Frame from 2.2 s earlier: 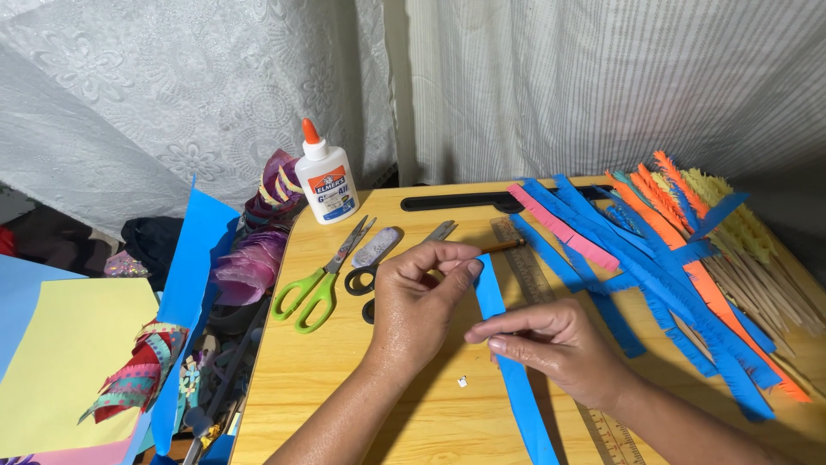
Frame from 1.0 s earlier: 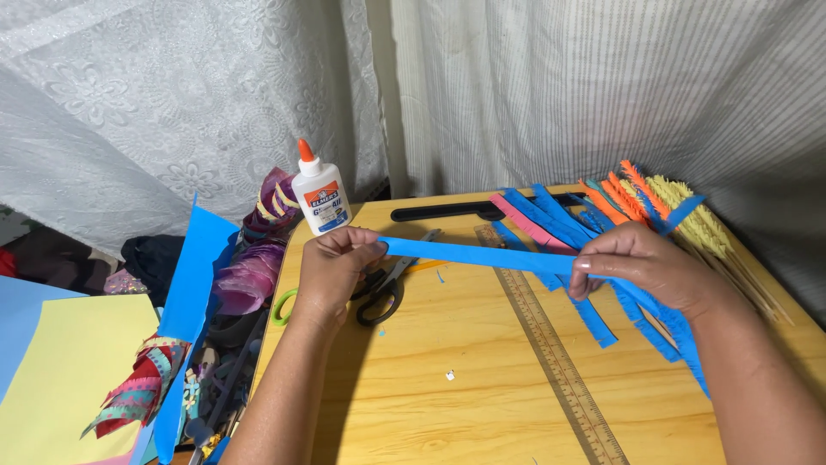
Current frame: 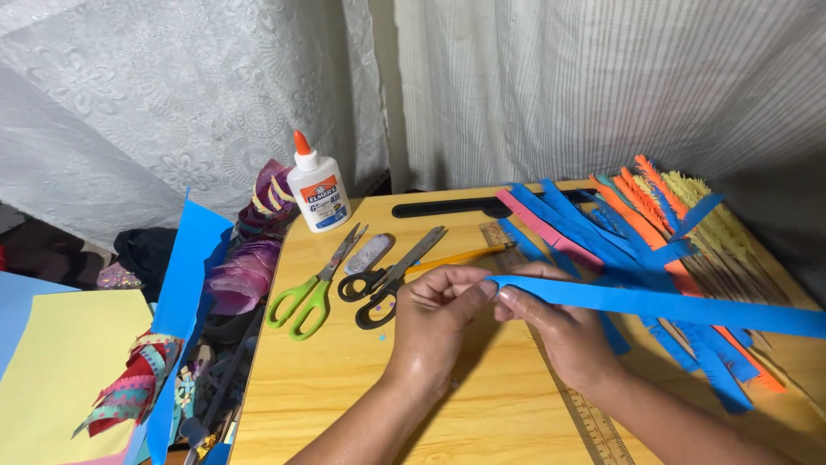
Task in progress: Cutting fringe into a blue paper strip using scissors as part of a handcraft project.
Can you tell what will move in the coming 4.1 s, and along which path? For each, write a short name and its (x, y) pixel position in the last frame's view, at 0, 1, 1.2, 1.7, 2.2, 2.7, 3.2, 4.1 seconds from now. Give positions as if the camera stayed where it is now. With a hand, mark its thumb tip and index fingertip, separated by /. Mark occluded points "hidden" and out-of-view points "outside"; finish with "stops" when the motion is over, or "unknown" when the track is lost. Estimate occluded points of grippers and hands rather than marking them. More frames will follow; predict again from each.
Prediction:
long blue paper strip: (658, 304) (646, 297) (645, 297) (647, 300) (642, 303) (640, 305) (641, 305) (662, 315)
left hand: (495, 285)/(496, 279) (495, 287)/(501, 296) (494, 286)/(502, 299) (491, 287)/(494, 299) (485, 301)/(485, 306) (485, 304)/(485, 308) (486, 305)/(485, 308) (478, 318)/(479, 249)
right hand: (507, 294)/(497, 289) (513, 295)/(501, 281) (513, 295)/(499, 283) (519, 291)/(497, 280) (512, 298)/(498, 302) (508, 303)/(498, 310) (508, 302)/(499, 311) (534, 274)/(526, 273)

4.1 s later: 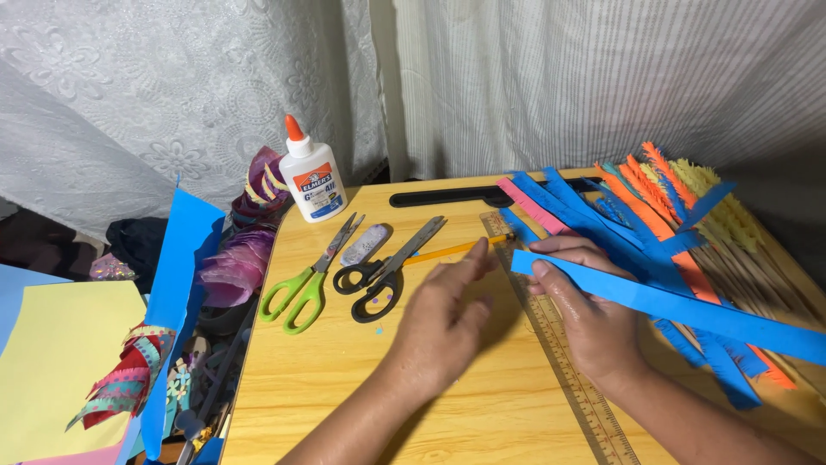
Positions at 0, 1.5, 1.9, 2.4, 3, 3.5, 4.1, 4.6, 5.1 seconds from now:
long blue paper strip: (674, 307) (670, 302) (675, 301) (681, 300) (683, 300) (686, 298) (721, 299) (711, 289) (688, 289)
green-handled scissors: (318, 269) (318, 269) (318, 269) (318, 270) (307, 275) (497, 260) (541, 283) (398, 232) (318, 254)
left hand: (479, 310)/(481, 238) (325, 243)/(323, 245) (284, 298)/(280, 284) (293, 296)/(293, 278) (292, 294)/(290, 275) (469, 308)/(477, 270) (528, 341)/(525, 303) (380, 277)/(355, 241) (311, 286)/(305, 282)
right hand: (538, 264)/(530, 264) (522, 269)/(520, 286) (527, 264)/(525, 277) (530, 263)/(529, 275) (532, 264)/(530, 276) (539, 265)/(533, 275) (583, 243)/(576, 245) (577, 235)/(573, 243) (556, 248)/(550, 250)

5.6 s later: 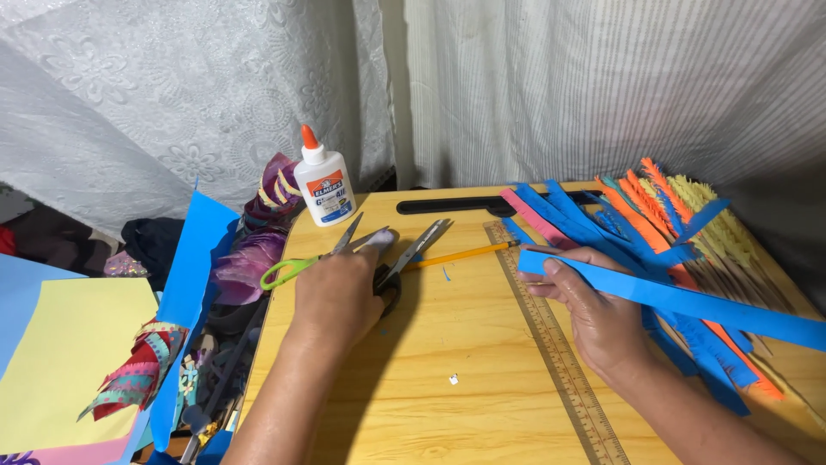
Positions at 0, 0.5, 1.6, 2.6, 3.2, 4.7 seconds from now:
long blue paper strip: (678, 300) (681, 300) (682, 306) (657, 326) (654, 344) (701, 309)
black-handled scissors: (398, 265) (393, 264) (462, 243) (455, 253) (475, 262) (535, 314)
left hand: (371, 298)/(373, 260) (383, 297)/(370, 255) (478, 285)/(475, 259) (497, 298)/(471, 253) (504, 301)/(487, 265) (540, 360)/(524, 321)
right hand: (549, 260)/(544, 265) (548, 262)/(541, 268) (556, 266)/(550, 272) (530, 294)/(521, 296) (514, 311)/(511, 307) (572, 266)/(567, 266)

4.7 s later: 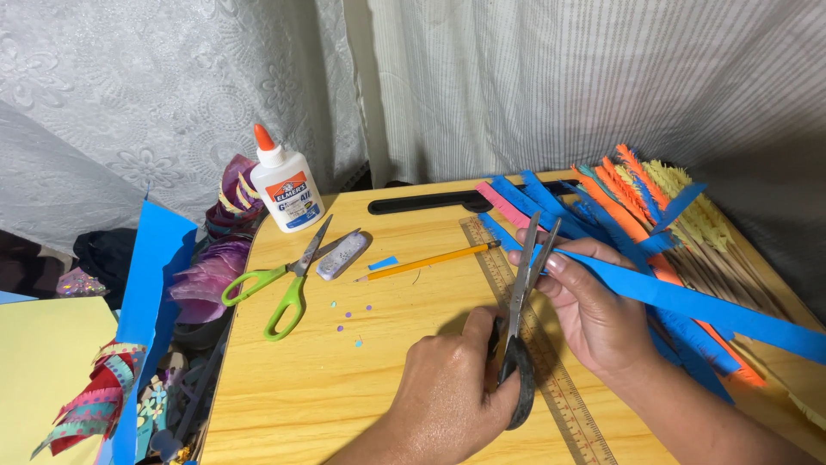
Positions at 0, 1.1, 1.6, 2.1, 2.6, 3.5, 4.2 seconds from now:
left hand: (522, 364)/(504, 322) (516, 365)/(507, 333) (520, 371)/(508, 330) (518, 369)/(509, 332) (517, 367)/(509, 337) stops

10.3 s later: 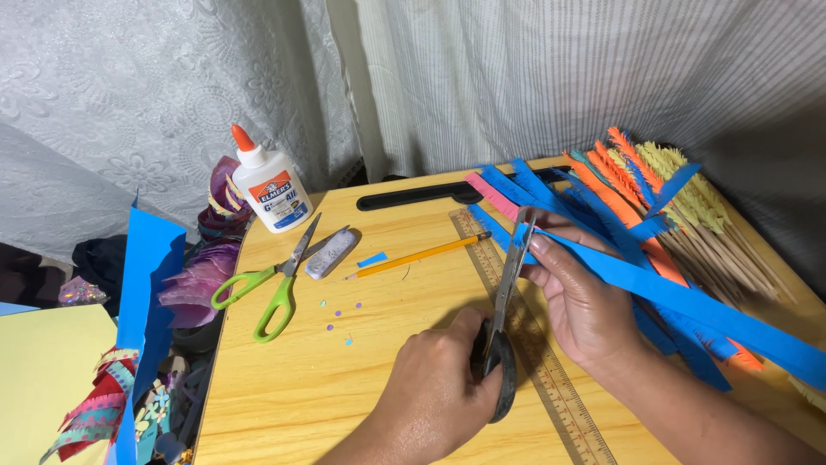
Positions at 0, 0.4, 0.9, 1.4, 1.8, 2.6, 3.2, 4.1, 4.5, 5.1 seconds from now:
left hand: (499, 364)/(496, 334) (499, 366)/(499, 328) (496, 365)/(495, 330) (500, 361)/(495, 333) (490, 361)/(481, 330) (494, 362)/(488, 341) stops

